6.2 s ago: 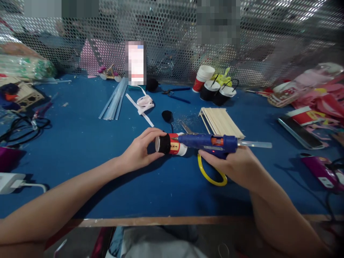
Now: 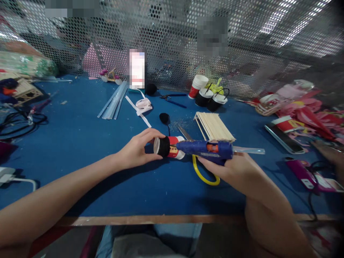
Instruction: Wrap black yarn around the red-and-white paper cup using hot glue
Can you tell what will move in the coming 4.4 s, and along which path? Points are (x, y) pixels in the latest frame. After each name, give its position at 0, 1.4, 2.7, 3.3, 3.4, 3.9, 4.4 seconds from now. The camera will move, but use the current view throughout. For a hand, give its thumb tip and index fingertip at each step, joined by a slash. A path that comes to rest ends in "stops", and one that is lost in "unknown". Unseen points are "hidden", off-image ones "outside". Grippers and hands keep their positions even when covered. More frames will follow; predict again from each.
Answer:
red-and-white paper cup with black yarn band: (169, 147) (172, 146) (178, 161) stops
blue hot glue gun: (210, 149) (231, 114) (222, 126) stops
left hand: (162, 157)/(166, 138) (163, 157)/(166, 138) (162, 163)/(176, 158) (166, 167)/(171, 148) (167, 169)/(172, 149) (164, 167)/(175, 155) (169, 164)/(170, 148)
right hand: (216, 154)/(199, 157) (224, 120)/(226, 121) (171, 145)/(167, 142) (184, 129)/(186, 133) (182, 130)/(185, 135) (175, 137)/(181, 142) (174, 140)/(179, 145)

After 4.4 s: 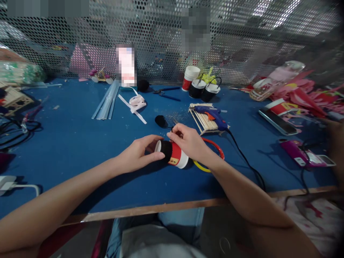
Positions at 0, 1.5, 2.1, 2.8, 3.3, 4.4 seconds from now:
red-and-white paper cup with black yarn band: (172, 153) (172, 151) (174, 154) (172, 149) (172, 149) (166, 141)
blue hot glue gun: (212, 115) (212, 115) (212, 115) (212, 113) (218, 102) (203, 137)
left hand: (165, 156)/(165, 141) (165, 157)/(165, 141) (166, 162)/(173, 144) (164, 156)/(169, 140) (163, 156)/(169, 140) (159, 149)/(163, 132)
right hand: (168, 133)/(174, 138) (168, 133)/(173, 137) (161, 132)/(164, 136) (214, 119)/(214, 116) (213, 115)/(218, 110) (196, 146)/(195, 144)

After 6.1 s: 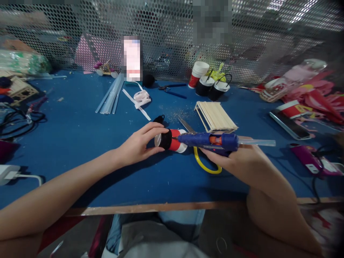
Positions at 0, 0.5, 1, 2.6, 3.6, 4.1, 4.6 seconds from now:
left hand: (163, 148)/(170, 132) (162, 149)/(170, 133) (162, 150)/(170, 136) (165, 153)/(170, 139) (165, 149)/(166, 131) (164, 149)/(165, 131) (165, 154)/(169, 135)
right hand: (215, 148)/(201, 150) (214, 143)/(202, 146) (210, 139)/(203, 145) unknown

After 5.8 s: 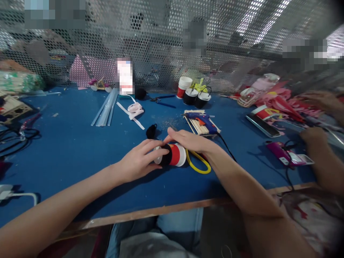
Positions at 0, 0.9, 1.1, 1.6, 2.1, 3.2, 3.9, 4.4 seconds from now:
left hand: (161, 165)/(168, 152) (161, 162)/(171, 156) (161, 163)/(171, 156) (164, 162)/(165, 145) (164, 168)/(169, 149) (163, 165)/(169, 150) (163, 167)/(167, 149) (165, 170)/(172, 153)
right hand: (167, 130)/(163, 147) (165, 147)/(166, 146) (166, 145)/(168, 147) (173, 131)/(172, 127) (169, 137)/(167, 133) (165, 141)/(163, 139) (166, 140)/(163, 140) (165, 138)/(163, 133)

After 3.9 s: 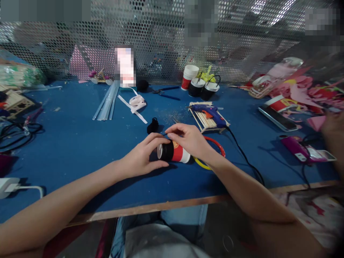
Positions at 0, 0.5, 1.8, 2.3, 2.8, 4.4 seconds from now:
red-and-white paper cup with black yarn band: (174, 151) (177, 155) (176, 159) (176, 158) (174, 153) (169, 145)
blue hot glue gun: (212, 114) (212, 114) (212, 114) (212, 114) (212, 114) (215, 104)
small black yarn ball: (153, 127) (153, 127) (158, 101) (166, 100) (178, 107) (178, 107)
left hand: (166, 162)/(170, 144) (168, 166)/(176, 148) (166, 168)/(177, 147) (166, 169)/(176, 146) (162, 163)/(173, 141) (162, 153)/(167, 136)
right hand: (169, 134)/(166, 134) (168, 132)/(165, 127) (159, 81)/(158, 82) (156, 99)/(159, 100) (178, 164)/(171, 140) (207, 118)/(210, 117)

